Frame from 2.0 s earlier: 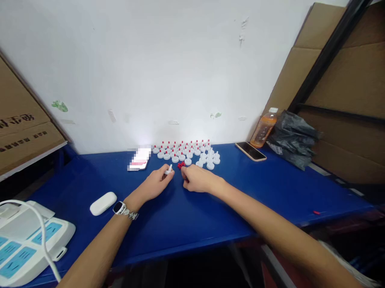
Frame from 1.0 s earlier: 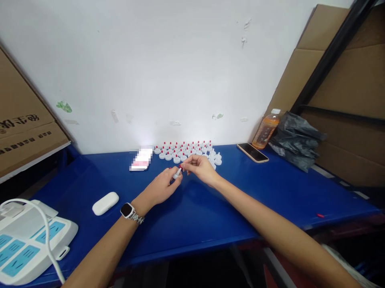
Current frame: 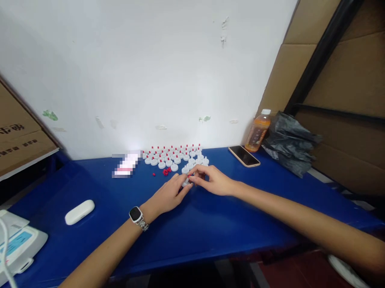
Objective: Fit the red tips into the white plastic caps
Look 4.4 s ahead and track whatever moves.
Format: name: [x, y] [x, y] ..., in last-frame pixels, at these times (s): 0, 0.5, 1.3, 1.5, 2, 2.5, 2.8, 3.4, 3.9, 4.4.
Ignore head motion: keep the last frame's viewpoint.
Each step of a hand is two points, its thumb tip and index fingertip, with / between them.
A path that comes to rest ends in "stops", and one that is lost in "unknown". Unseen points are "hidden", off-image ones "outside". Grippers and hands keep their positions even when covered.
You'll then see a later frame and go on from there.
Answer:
white plastic nozzle cap: [186, 182] [183, 184] [173, 184] [170, 181] [182, 160] [181, 159] [181, 161] [181, 163] hidden hidden
small red tip: [176, 178] [186, 178] [185, 164] [184, 161] [184, 154] [181, 154] [181, 156] [182, 158] hidden hidden
white plastic nozzle cap: [174, 168] [174, 168] [174, 168] [174, 168] [174, 168] [174, 168] [174, 168] [174, 168] [174, 167] [151, 171]
left hand: [191, 186]/[189, 187] [189, 185]/[186, 189] [178, 186]/[177, 186] [176, 183]/[176, 183] [158, 171]/[160, 172] [154, 175]/[155, 173] [154, 175]/[157, 175] [159, 177]/[161, 174] [154, 173]/[155, 171] [152, 174]/[154, 175]
right hand: [192, 180]/[190, 180] [181, 162]/[184, 167] [175, 174]/[179, 180] [173, 176]/[178, 182] [184, 157]/[186, 158] [182, 158]/[183, 158] [182, 160]/[182, 160] [183, 161]/[184, 162] [171, 165]/[174, 165] [152, 165]/[153, 169]

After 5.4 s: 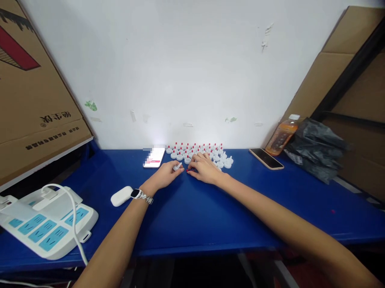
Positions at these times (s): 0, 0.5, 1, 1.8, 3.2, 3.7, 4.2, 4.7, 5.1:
white plastic nozzle cap: [177, 167] [177, 167] [190, 169] [194, 173] [202, 160] [202, 159] hidden hidden hidden
small red tip: hidden [187, 168] [197, 165] [199, 170] [202, 154] [202, 154] hidden hidden hidden
white plastic nozzle cap: [208, 167] [208, 167] [208, 167] [208, 167] [208, 167] [208, 167] [197, 168] [179, 162] [179, 162]
left hand: [184, 168]/[183, 171] [184, 168]/[182, 171] [196, 171]/[195, 173] [199, 176]/[200, 172] [188, 172]/[188, 170] [191, 172]/[190, 169] [198, 174]/[196, 166] [182, 162]/[179, 168] [183, 163]/[180, 169]
right hand: [188, 172]/[190, 170] [187, 170]/[190, 170] [201, 162]/[200, 161] [198, 168]/[197, 169] [204, 157]/[202, 159] [207, 161]/[206, 158] [199, 165]/[200, 167] [189, 169]/[187, 166] [187, 170]/[188, 170]

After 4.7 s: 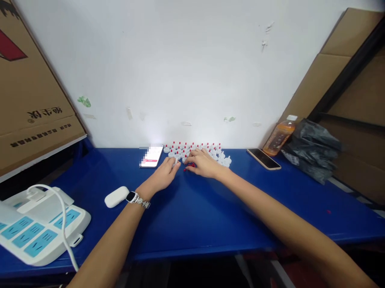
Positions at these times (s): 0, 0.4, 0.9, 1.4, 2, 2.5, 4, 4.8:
white plastic nozzle cap: [176, 162] [177, 162] [182, 161] [189, 168] [193, 172] [196, 172] [206, 165] hidden
small red tip: hidden hidden [191, 162] [198, 164] [197, 169] hidden [206, 161] hidden
white plastic nozzle cap: hidden hidden hidden hidden hidden hidden [219, 168] [184, 165]
left hand: [179, 162]/[177, 168] [180, 163]/[178, 169] [184, 163]/[183, 168] [196, 171]/[195, 167] [199, 176]/[199, 172] [202, 176]/[204, 171] [197, 173]/[197, 173] [188, 167]/[184, 172]
right hand: [186, 169]/[185, 166] [185, 170]/[186, 170] [191, 160]/[191, 163] [201, 163]/[199, 164] [197, 169]/[198, 170] [200, 168]/[201, 172] [220, 167]/[218, 165] [196, 164]/[198, 164]

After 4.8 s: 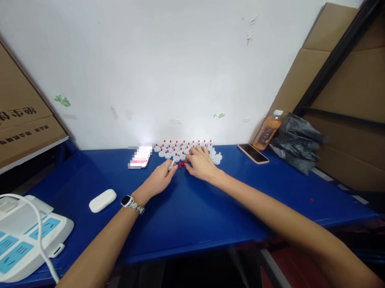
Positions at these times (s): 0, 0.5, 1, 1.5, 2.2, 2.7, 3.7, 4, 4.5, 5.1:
white plastic nozzle cap: [172, 165] [172, 168] [172, 167] [183, 173] [190, 180] [194, 165] [207, 160] [207, 160] [207, 160] hidden
small red tip: hidden hidden [187, 159] [188, 167] [189, 173] [193, 160] hidden hidden hidden hidden
white plastic nozzle cap: hidden hidden hidden hidden hidden hidden hidden [204, 159] [163, 169] [168, 173]
left hand: [178, 166]/[175, 172] [180, 169]/[176, 174] [180, 169]/[176, 174] [188, 174]/[186, 177] [194, 182]/[191, 181] [186, 177]/[184, 173] [201, 171]/[197, 175] [193, 169]/[191, 168] [172, 168]/[168, 173] [176, 171]/[171, 179]
right hand: [187, 162]/[188, 163] [185, 163]/[188, 162] [188, 159]/[188, 160] [190, 164]/[190, 168] [187, 172]/[191, 176] [195, 162]/[194, 166] [205, 158]/[204, 155] [203, 155]/[203, 158] [183, 158]/[183, 162] [182, 167]/[181, 168]

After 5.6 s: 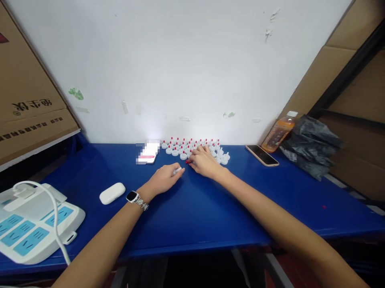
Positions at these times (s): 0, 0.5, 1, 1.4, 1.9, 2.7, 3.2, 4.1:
white plastic nozzle cap: [177, 170] [176, 170] [178, 167] [178, 169] [180, 169] [180, 170] [180, 170] [192, 159]
small red tip: hidden hidden [190, 165] [191, 165] [189, 166] [186, 164] [185, 167] [195, 154]
left hand: [185, 170]/[178, 177] [184, 170]/[179, 175] [191, 165]/[187, 174] [190, 169]/[188, 169] [189, 170]/[189, 168] [191, 169]/[188, 169] [187, 169]/[187, 169] [184, 170]/[183, 168]
right hand: [190, 164]/[190, 163] [190, 168]/[191, 166] [191, 169]/[191, 169] [191, 167]/[191, 166] [188, 168]/[192, 171] [188, 164]/[189, 166] [185, 166]/[190, 170] [198, 155]/[198, 157]

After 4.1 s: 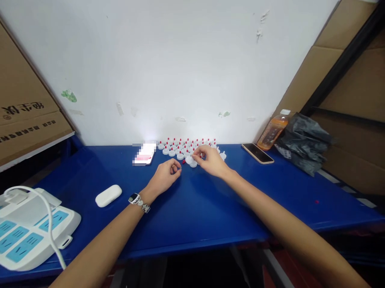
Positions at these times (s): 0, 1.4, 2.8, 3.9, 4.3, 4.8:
white plastic nozzle cap: [189, 159] [176, 160] stops
small red tip: [192, 154] [177, 155] stops
white plastic nozzle cap: hidden [215, 159] [177, 171] [182, 176] [184, 166] [183, 165]
small red tip: hidden hidden hidden [185, 172] [187, 161] [184, 159]
left hand: [181, 170]/[181, 169] [203, 173]/[202, 171] [181, 176]/[176, 178] [188, 179]/[187, 173] [185, 177]/[180, 162] [182, 175]/[179, 171]
right hand: [194, 155]/[195, 157] [217, 155]/[216, 158] [183, 159]/[185, 160] [185, 174]/[185, 178] [187, 164]/[187, 165] [186, 163]/[184, 165]

